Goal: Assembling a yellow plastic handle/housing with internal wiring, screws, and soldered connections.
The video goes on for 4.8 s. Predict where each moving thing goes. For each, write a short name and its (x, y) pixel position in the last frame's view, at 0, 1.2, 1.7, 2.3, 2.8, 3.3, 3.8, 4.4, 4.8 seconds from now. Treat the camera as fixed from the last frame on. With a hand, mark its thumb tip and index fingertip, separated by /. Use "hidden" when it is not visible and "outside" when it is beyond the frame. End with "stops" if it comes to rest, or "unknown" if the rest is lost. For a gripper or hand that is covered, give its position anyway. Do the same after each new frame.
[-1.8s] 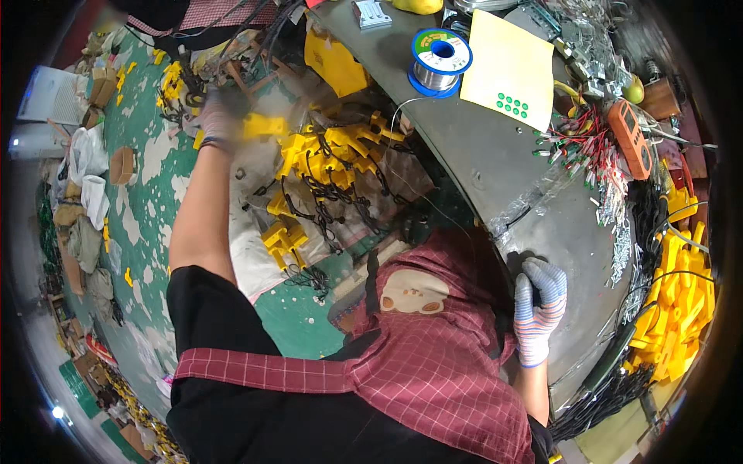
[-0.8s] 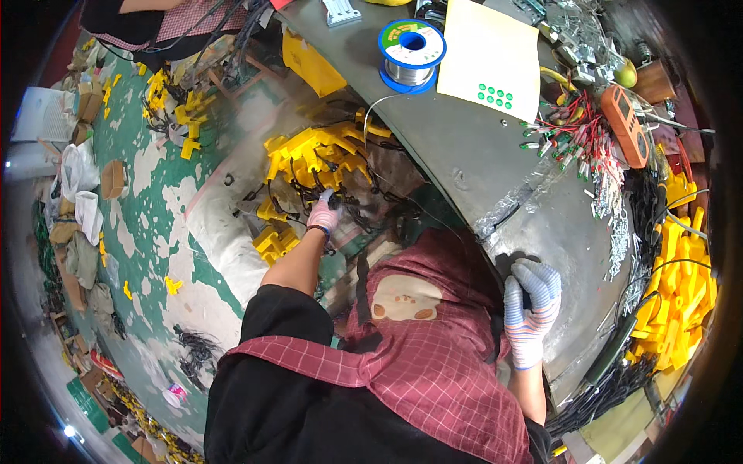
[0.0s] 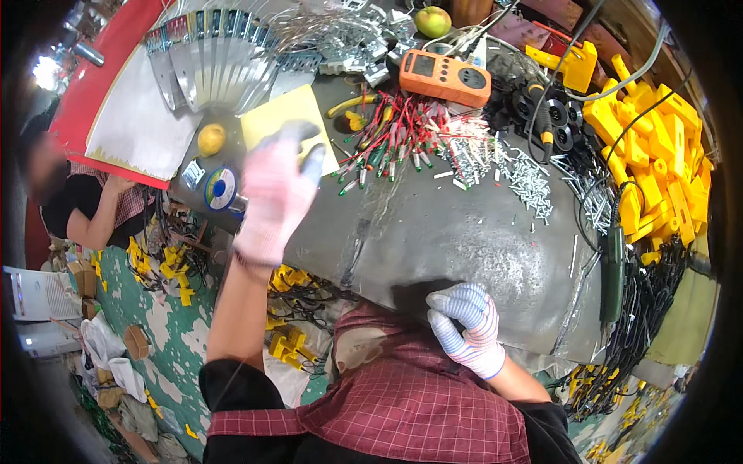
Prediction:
grey metal heating plate with wires: (296, 79) (296, 79) (296, 79) (298, 62) (309, 93) (478, 271) (440, 279) (421, 283) (420, 279)
yellow sheet with green stickers: (284, 122) (284, 122) (284, 122) (284, 122) (284, 122) (298, 147) stops
left hand: (312, 155)/(301, 134) (316, 444)/(344, 437) (352, 228)/(349, 216) (245, 321)/(260, 284) unknown
right hand: (432, 316)/(433, 302) (318, 100)/(315, 92) (306, 36)/(307, 27) (306, 43)/(304, 35) (327, 78)/(331, 70) (534, 297)/(539, 294) (507, 309)/(519, 278) (554, 255)/(559, 249) (542, 146)/(541, 139)

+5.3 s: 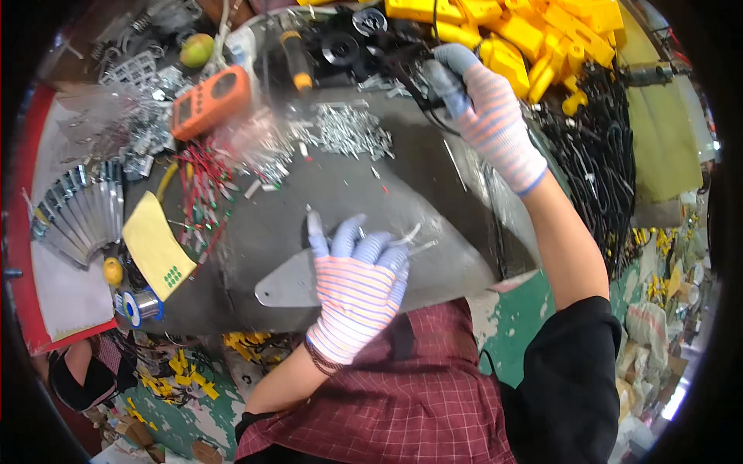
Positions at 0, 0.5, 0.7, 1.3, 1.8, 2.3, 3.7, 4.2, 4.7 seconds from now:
grey metal heating plate with wires: (316, 278) (317, 277) (323, 272) (323, 280) (319, 283) (320, 274) hidden (332, 280) (332, 280)
black plastic spacer: (418, 64) (423, 250) (381, 260) (374, 258) (380, 265) (375, 263) hidden (374, 256) (374, 256)
yellow handle housing half: hidden hidden hidden hidden outside outside (347, 364) (246, 289) (326, 219)
yellow handle housing half: hidden hidden hidden hidden outside outside (387, 333) (540, 48) (534, 61)
long silver screw: (455, 165) (455, 165) (455, 165) (455, 165) (455, 165) (455, 165) (455, 165) (455, 165) (439, 153)
left hand: (401, 267)/(401, 252) (398, 267)/(398, 250) (385, 293)/(372, 260) (383, 293)/(361, 232) (382, 297)/(368, 237) (379, 295)/(368, 235) (374, 314)/(379, 259) (276, 301)/(241, 235) (320, 251)/(294, 209)
right hand: (425, 75)/(430, 63) (444, 274)/(449, 255) (401, 296)/(405, 270) (379, 300)/(381, 266) (394, 302)/(388, 267) outside/(624, 15) (380, 365)/(340, 272) (537, 88)/(550, 35) (449, 169)/(446, 139)

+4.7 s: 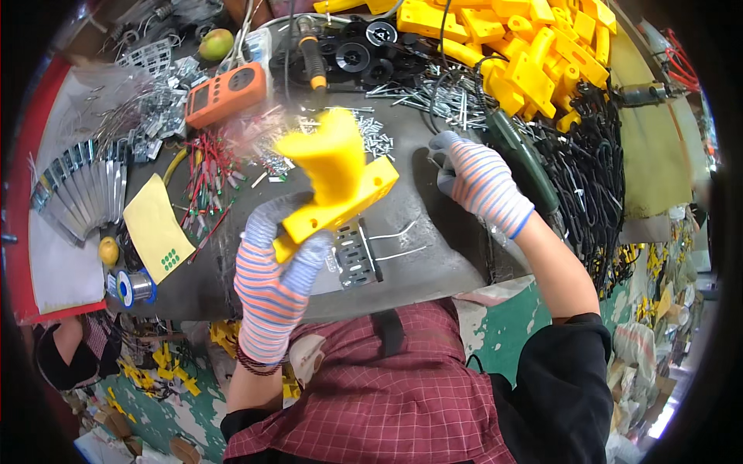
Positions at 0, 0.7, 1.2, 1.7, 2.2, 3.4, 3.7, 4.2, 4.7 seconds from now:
grey metal heating plate with wires: (329, 261) (329, 261) (329, 261) (329, 261) (329, 261) (329, 261) (329, 261) (314, 268) (322, 269)
yellow handle housing half: (337, 197) (392, 212) (358, 204) (355, 205) (343, 212) (394, 235) (436, 228) (405, 231) (398, 234)
long silver screw: (434, 160) (414, 173) (393, 187) (393, 185) (392, 183) (404, 277) (413, 280) (386, 274) hidden
long silver screw: (479, 162) (479, 162) (448, 180) (383, 219) (330, 215) (380, 225) (391, 228) (368, 225) hidden
left hand: (321, 238)/(300, 197) (356, 257)/(339, 219) (333, 244)/(311, 202) (344, 243)/(327, 209) (327, 233)/(304, 200) (367, 222)/(369, 190) (362, 267)/(311, 182) (390, 296)/(354, 204) (394, 289)/(366, 208)
right hand: (442, 176)/(441, 149) (423, 223)/(420, 195) (487, 176)/(487, 172) (398, 228)/(408, 208) (416, 213)/(397, 164) (429, 251)/(390, 189) (459, 256)/(456, 190) (423, 248)/(426, 204) (418, 280)/(430, 221)

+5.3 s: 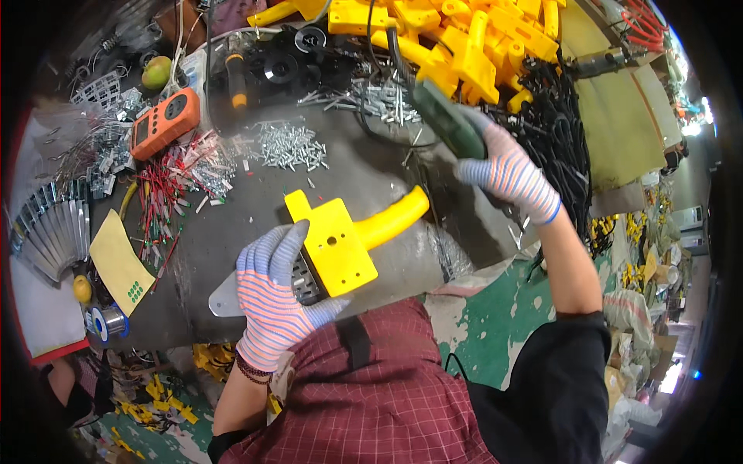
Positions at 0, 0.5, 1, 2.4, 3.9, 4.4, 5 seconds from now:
grey metal heating plate with wires: (273, 288) (269, 283) (268, 285) (258, 285) (256, 278) stops
green electric screwdriver: (455, 125) (494, 213) (478, 211) (473, 217) stops
left hand: (339, 299)/(306, 228) (340, 295)/(302, 221) (338, 295)/(300, 223) (203, 212)/(200, 203) (306, 297)/(296, 296) stops
right hand: (458, 167)/(453, 113) (535, 177)/(514, 157) (520, 178)/(492, 158) (528, 183)/(497, 156) (538, 186)/(505, 151) (540, 194)/(511, 165) (537, 193)/(508, 165)

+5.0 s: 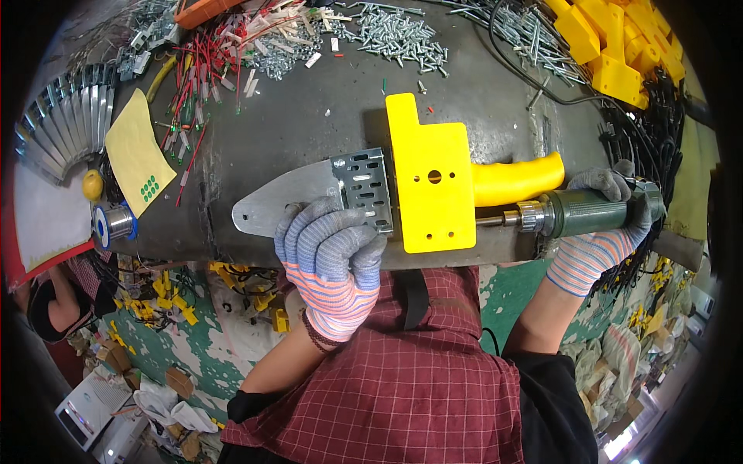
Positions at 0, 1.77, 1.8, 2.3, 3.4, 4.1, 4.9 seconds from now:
grey metal heating plate with wires: (313, 196) (313, 194) (313, 194) (313, 195) (335, 200) (316, 199) (316, 199)
green electric screwdriver: (592, 211) (589, 211) (589, 210) (588, 212) (587, 170) stops
left hand: (383, 237)/(368, 233) (382, 240)/(370, 233) (382, 240)/(370, 233) (379, 238)/(372, 230) (375, 173)/(373, 94) (312, 69)/(313, 54) (303, 83)/(305, 66)
right hand: (648, 211)/(630, 166) (643, 213)/(627, 168) (643, 214)/(628, 169) (642, 214)/(626, 170) (643, 160)/(619, 130) (631, 150)/(609, 122) (634, 154)/(610, 120)

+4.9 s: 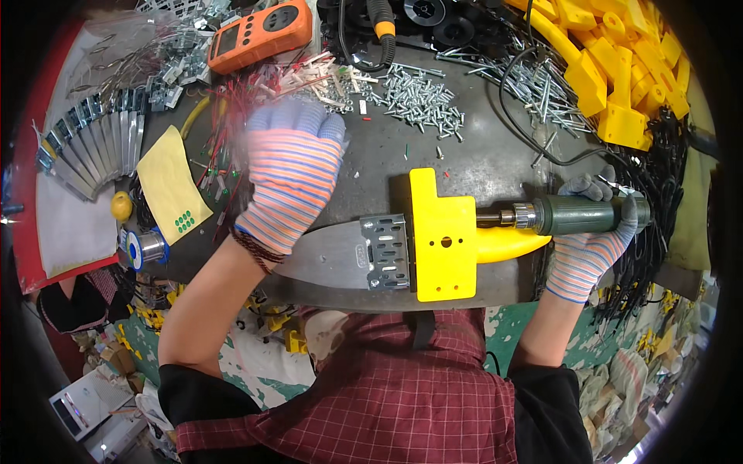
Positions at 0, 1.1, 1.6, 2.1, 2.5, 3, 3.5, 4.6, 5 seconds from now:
grey metal heating plate with wires: (341, 254) (341, 254) (343, 260) (341, 257) (341, 255) (340, 262) (341, 263) (315, 268) (312, 271)
black plastic spacer: (410, 252) (410, 252) (409, 253) (408, 254) (409, 252) (410, 252) (394, 250) (400, 256) (402, 258)
yellow handle housing half: (446, 246) (446, 246) (446, 246) (446, 246) (446, 246) (446, 246) (434, 227) (440, 247) (439, 253)
green electric screwdriver: (583, 215) (582, 215) (587, 217) (586, 219) (586, 216) (583, 206) (568, 151) (574, 178) (574, 178)
left hand: (333, 139)/(334, 123) (362, 206)/(362, 196) (382, 233)/(375, 224) (382, 243)/(383, 221) (385, 239)/(392, 220) (387, 226)/(388, 212) (371, 289)/(360, 232) (426, 293)/(427, 287) (260, 161)/(245, 152)
right hand: (631, 203)/(611, 170) (633, 205)/(612, 178) (637, 210)/(617, 191) (639, 219)/(620, 185) (637, 215)/(620, 188) (634, 198)/(615, 175) (560, 183)/(582, 133) (466, 243)/(459, 233) (474, 249)/(475, 219)

